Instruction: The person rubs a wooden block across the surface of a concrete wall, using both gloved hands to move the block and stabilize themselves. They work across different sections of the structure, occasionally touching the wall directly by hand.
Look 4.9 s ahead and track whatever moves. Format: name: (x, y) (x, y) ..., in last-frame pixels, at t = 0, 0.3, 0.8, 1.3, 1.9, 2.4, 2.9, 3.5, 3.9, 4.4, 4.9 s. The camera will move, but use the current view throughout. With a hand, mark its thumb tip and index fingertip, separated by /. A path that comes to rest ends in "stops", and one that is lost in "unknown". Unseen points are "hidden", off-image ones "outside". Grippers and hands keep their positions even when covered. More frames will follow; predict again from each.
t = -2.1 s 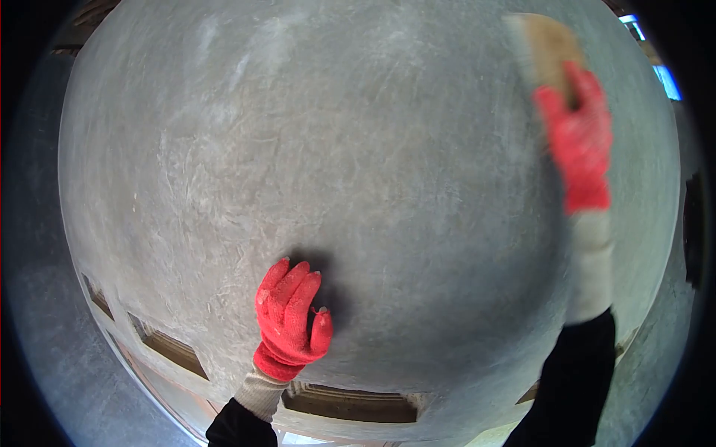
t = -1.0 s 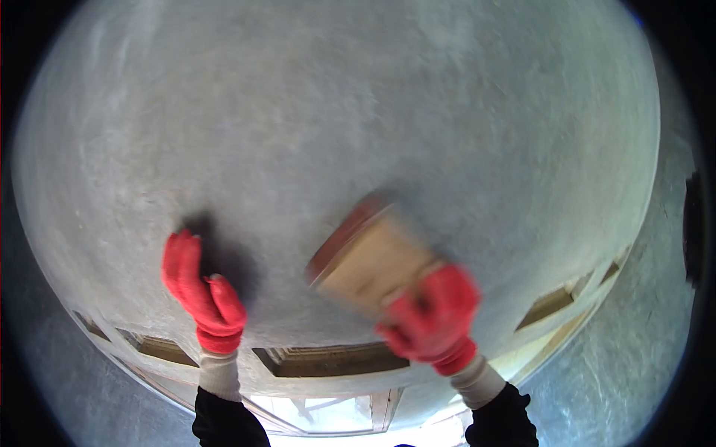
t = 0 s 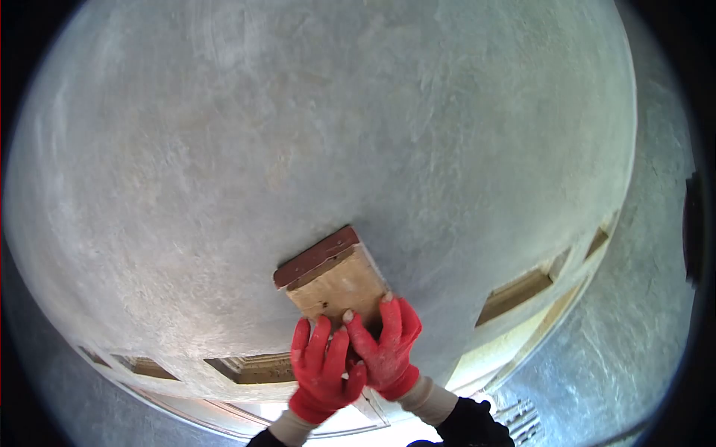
wooden sanding block: (338, 291) (337, 293) (211, 327) (220, 341) (342, 321) (323, 319) (338, 292) (181, 334) (208, 333) (265, 264) (293, 221)
left hand: (351, 363)/(332, 329) (414, 311)/(337, 304) (257, 309)/(203, 325) (275, 325)/(216, 332) (354, 333)/(312, 328) (350, 333)/(308, 328) (363, 317)/(320, 303) (211, 327)/(166, 338) (244, 334)/(191, 335) (300, 292)/(246, 264) (323, 250)/(269, 196)
right hand: (355, 335)/(364, 306) (424, 316)/(404, 298) (518, 244)/(527, 216) (520, 243)/(527, 213) (519, 246)/(528, 216) (520, 243)/(530, 215) (518, 245)/(528, 215) (520, 247)/(530, 219) (521, 248)/(532, 218) (495, 250)/(512, 213) (501, 250)/(517, 214)

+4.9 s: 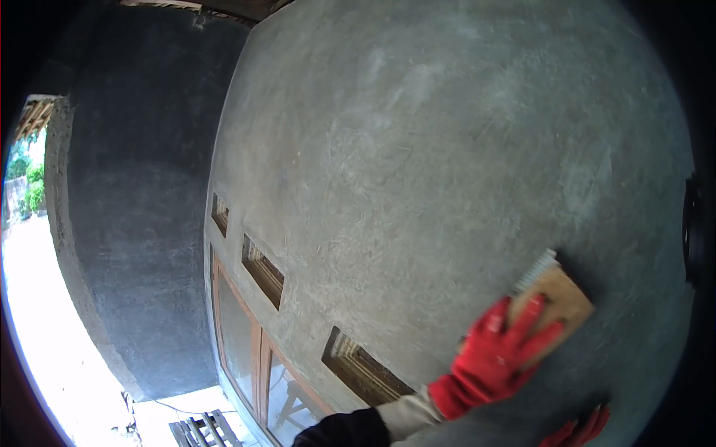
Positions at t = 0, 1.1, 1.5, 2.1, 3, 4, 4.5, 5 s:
wooden sanding block: (535, 318) (380, 240) (401, 268) (312, 273) (389, 316) (354, 315) (369, 310) (390, 313)
left hand: (526, 344)/(543, 299) (399, 265)/(373, 227) (405, 299)/(388, 254) (338, 288)/(313, 260) (396, 346)/(383, 312) (369, 337)/(348, 308) (387, 333)/(366, 301) (413, 345)/(398, 314)

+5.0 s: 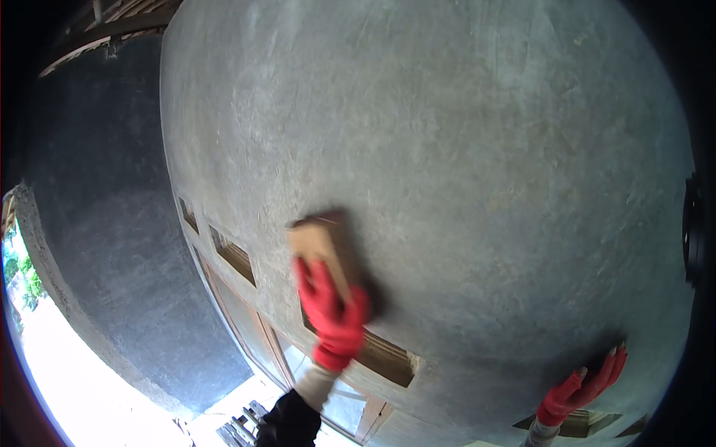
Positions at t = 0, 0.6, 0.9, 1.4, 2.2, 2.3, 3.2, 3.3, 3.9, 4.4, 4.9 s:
wooden sanding block: (328, 266) (404, 288) (326, 265) (369, 258) (365, 219) (476, 213) (320, 116) (515, 117) (544, 137) (337, 191) (321, 202)
left hand: (369, 296)/(333, 265) (406, 319)/(392, 283) (363, 288)/(329, 255) (374, 287)/(345, 249) (404, 252)/(364, 200) (467, 262)/(454, 192) (371, 125)/(322, 84) (531, 175)/(514, 88) (538, 199)/(541, 112) (371, 214)/(326, 171) (351, 221)/(308, 181)

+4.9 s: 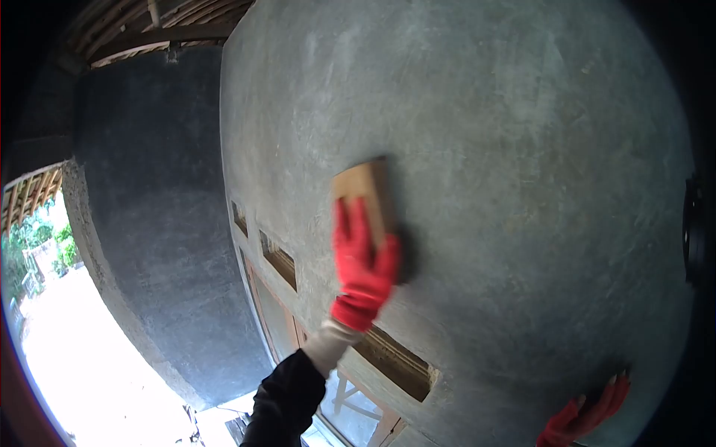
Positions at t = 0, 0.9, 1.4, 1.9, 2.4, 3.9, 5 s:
wooden sanding block: (367, 216) (322, 201) (328, 175) (343, 144) (337, 123) (372, 3) outside
left hand: (391, 235)/(357, 197) (342, 201)/(310, 182) (351, 182)/(320, 156) (373, 144)/(336, 117) (362, 116)/(324, 97) outside outside
right hand: (587, 392)/(617, 372) (591, 388)/(621, 366) (545, 383)/(572, 356) (547, 380)/(576, 353) (547, 377)/(575, 352) (539, 377)/(572, 350) (542, 371)/(575, 347)

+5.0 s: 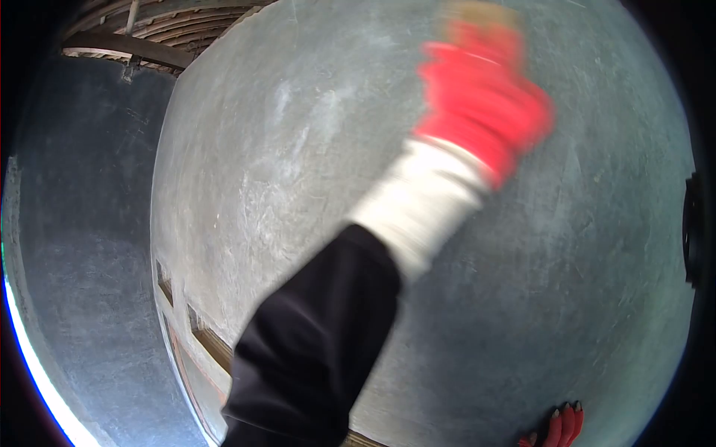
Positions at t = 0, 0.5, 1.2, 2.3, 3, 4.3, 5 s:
wooden sanding block: (483, 50) (363, 37) (484, 20) (406, 226) (258, 263) (351, 389) (324, 392)
left hand: (520, 94)/(502, 53) (412, 37)/(375, 15) (477, 22)/outside (413, 268)/(399, 200) (293, 276)/(257, 245) (350, 419)/(337, 394) (366, 423)/(320, 396)
right hand: (534, 434)/(561, 408) (538, 433)/(563, 407) (535, 436)/(560, 409) (529, 433)/(554, 408) (522, 431)/(553, 405) (539, 423)/(560, 400) (531, 419)/(554, 394)

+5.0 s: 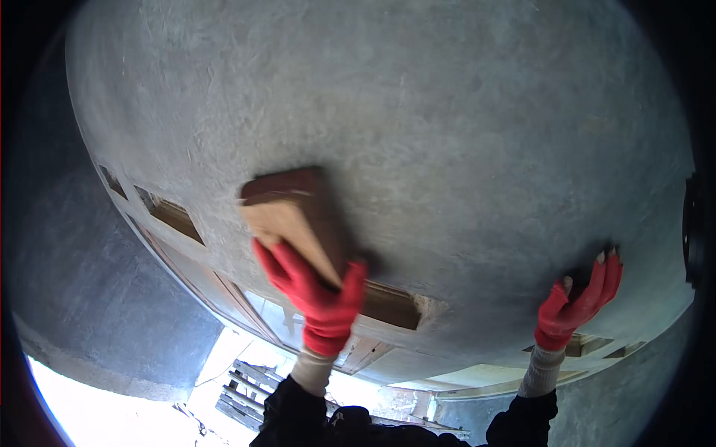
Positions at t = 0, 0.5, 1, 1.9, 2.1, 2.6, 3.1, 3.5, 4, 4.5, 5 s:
wooden sanding block: (300, 229) (297, 248) (306, 245) (269, 236) (333, 248) (393, 264) (401, 263) (249, 208) (298, 201) (356, 134) (468, 88)
left hand: (366, 266)/(294, 239) (348, 264)/(282, 253) (359, 264)/(299, 250) (310, 249)/(247, 235) (375, 274)/(332, 251) (411, 290)/(387, 270) (415, 290)/(402, 276) (300, 220)/(229, 205) (353, 224)/(277, 192) (410, 191)/(342, 106) (468, 166)/(468, 50)

